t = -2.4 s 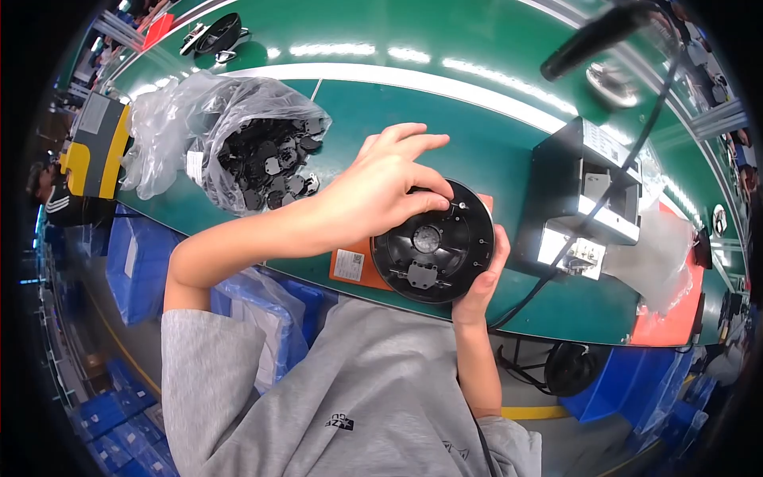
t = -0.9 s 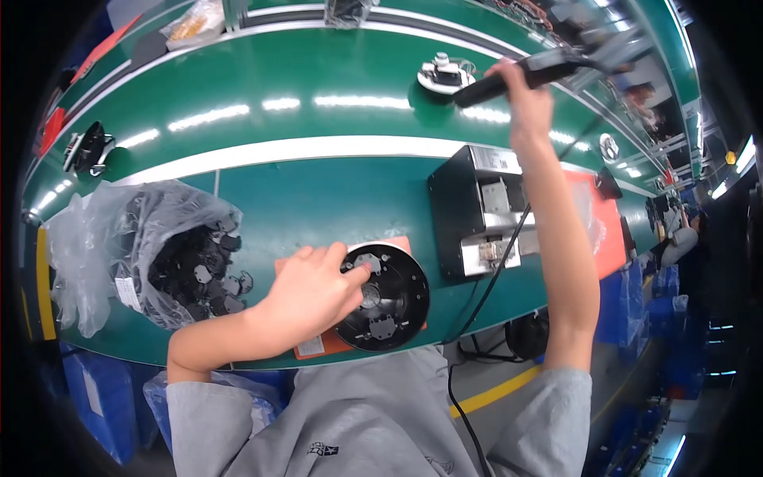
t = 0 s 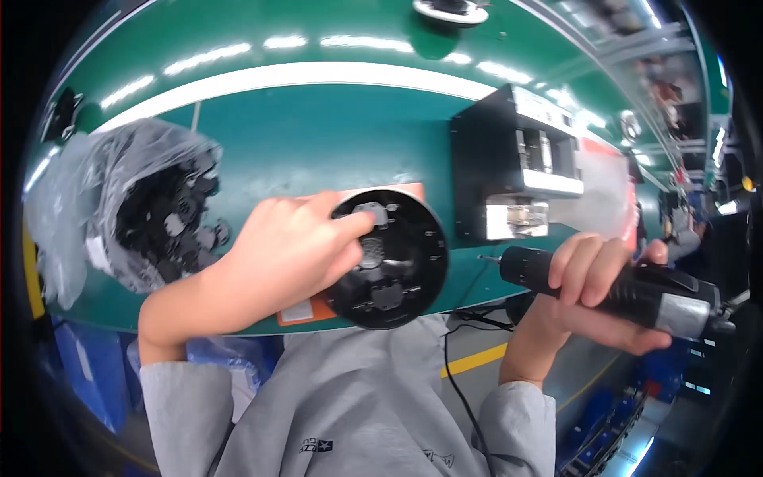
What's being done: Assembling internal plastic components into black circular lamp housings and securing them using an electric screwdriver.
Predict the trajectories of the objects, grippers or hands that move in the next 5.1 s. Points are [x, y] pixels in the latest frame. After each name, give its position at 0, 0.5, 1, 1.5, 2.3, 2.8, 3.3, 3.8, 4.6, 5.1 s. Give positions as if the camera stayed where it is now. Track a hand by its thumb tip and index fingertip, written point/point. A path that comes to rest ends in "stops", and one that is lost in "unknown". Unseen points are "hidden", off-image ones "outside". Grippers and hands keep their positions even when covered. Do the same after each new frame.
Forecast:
black electric screwdriver: [608, 289] [532, 200] [636, 186] [607, 244] [334, 188] [487, 199] [602, 248] [367, 152] [619, 247] [611, 265]
left hand: [343, 245]/[352, 226] [343, 239]/[351, 226] [341, 238]/[352, 227] [335, 238]/[353, 225] [349, 239]/[348, 227] [341, 238]/[357, 224] [333, 232]/[343, 223] [343, 235]/[342, 230] [329, 235]/[344, 224] [336, 244]/[352, 228]
right hand: [657, 346]/[653, 223] [677, 305]/[640, 126] [699, 280]/[688, 170] [646, 309]/[636, 216] [627, 292]/[530, 96] [649, 296]/[577, 129] [650, 301]/[628, 210] [630, 238]/[521, 60] [667, 290]/[644, 203] [674, 335]/[662, 205]

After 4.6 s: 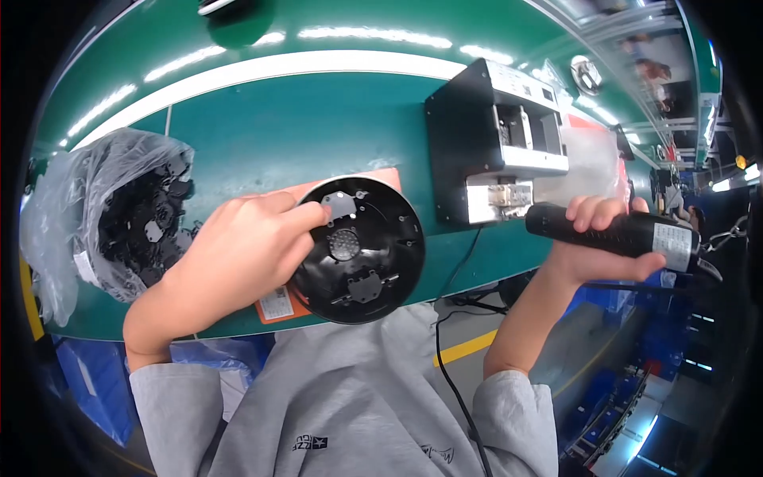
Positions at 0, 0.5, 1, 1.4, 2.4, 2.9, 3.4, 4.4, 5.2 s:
black electric screwdriver: [613, 234] [612, 253] [608, 233] [606, 257] [609, 227] [601, 251] [603, 229] [456, 194] [595, 235]
right hand: [666, 278]/[640, 184] [675, 329]/[661, 186] [653, 283]/[632, 190] [667, 328]/[655, 198] [673, 288]/[643, 172] [649, 303]/[629, 204] [648, 280]/[623, 189] [594, 285]/[404, 80] [646, 282]/[616, 190]

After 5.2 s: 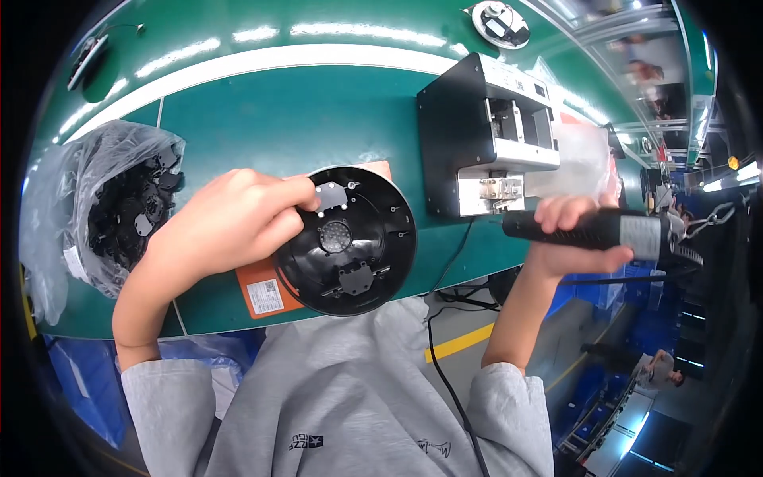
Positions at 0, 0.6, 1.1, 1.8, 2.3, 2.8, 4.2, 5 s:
black electric screwdriver: [587, 230] [600, 247] [585, 260] [571, 246] [598, 211] [588, 296] [562, 235] [596, 218]
left hand: [290, 211]/[302, 204] [297, 211]/[303, 208] [304, 210]/[308, 209] [309, 210]/[315, 204] [296, 215]/[301, 206] [305, 210]/[309, 204] [310, 215]/[311, 206] [298, 215]/[303, 206]
right hand: [638, 277]/[608, 186] [646, 305]/[625, 206] [607, 360]/[540, 197] [584, 367]/[494, 192] [645, 269]/[614, 182] [610, 408]/[592, 269] [560, 384]/[415, 187] [640, 265]/[605, 178]

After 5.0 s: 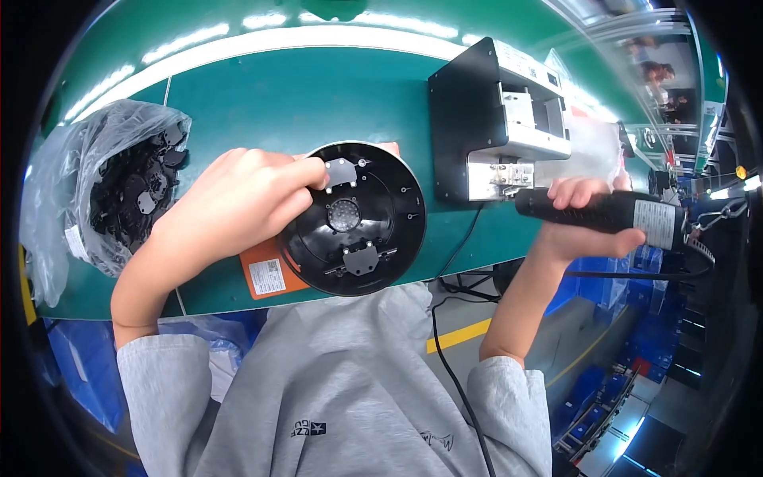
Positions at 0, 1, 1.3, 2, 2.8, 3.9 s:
black round lamp housing: [352, 218] [355, 218] [348, 220] [348, 219] [349, 224] outside
black electric screwdriver: [602, 212] [541, 266] [618, 228] [600, 209] [524, 273] [575, 87]
left hand: [305, 193]/[309, 184] [319, 186]/[322, 180] [305, 194]/[310, 186] [309, 190]/[311, 183] [316, 190]/[319, 185] outside
right hand: [647, 254]/[613, 167] [576, 372]/[511, 220] [663, 277]/[641, 190] [645, 247]/[613, 164] [567, 379]/[473, 223] [619, 177]/[628, 174]

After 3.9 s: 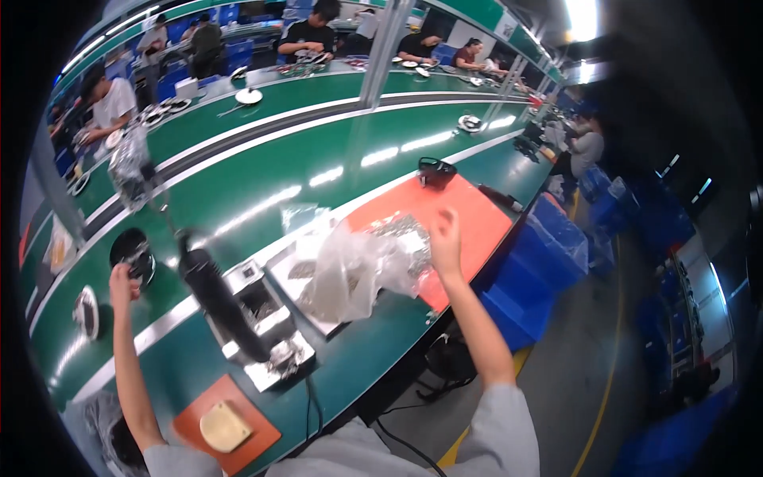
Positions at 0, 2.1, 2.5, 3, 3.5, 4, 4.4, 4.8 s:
black round lamp housing: [132, 258] [55, 362] stops
black round lamp housing: [435, 174] [201, 437] [198, 454] [205, 438] [215, 421] stops
left hand: [129, 263]/[134, 264] [206, 447]/[184, 430] [196, 463]/[169, 446] [210, 457]/[195, 429] [182, 453]/[172, 438] [173, 444]/[158, 439] [172, 449]/[169, 453] [153, 448]/[154, 453]
right hand: [436, 224]/[445, 211] [234, 425]/[224, 395] [242, 423]/[223, 394] [239, 423]/[227, 392] [245, 411]/[237, 383] stops

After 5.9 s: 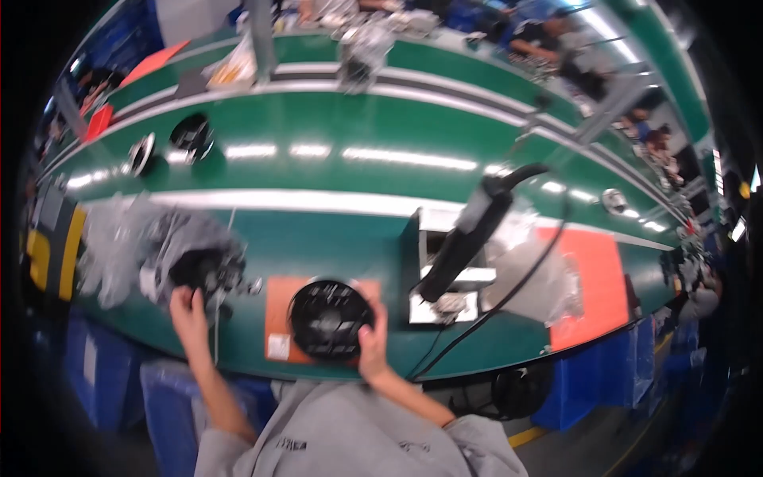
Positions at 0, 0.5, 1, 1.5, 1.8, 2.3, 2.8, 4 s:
black round lamp housing: [330, 320] [345, 316] [351, 316] [350, 318] [335, 320] stops
small dark plastic plate: hidden [200, 293] [246, 289] [279, 297] [303, 302] [328, 296] stops
left hand: [197, 289]/[191, 292] [206, 284]/[199, 284] [244, 293]/[240, 281] [313, 316]/[318, 289] [305, 312]/[308, 299] [327, 302]/[329, 292] stops

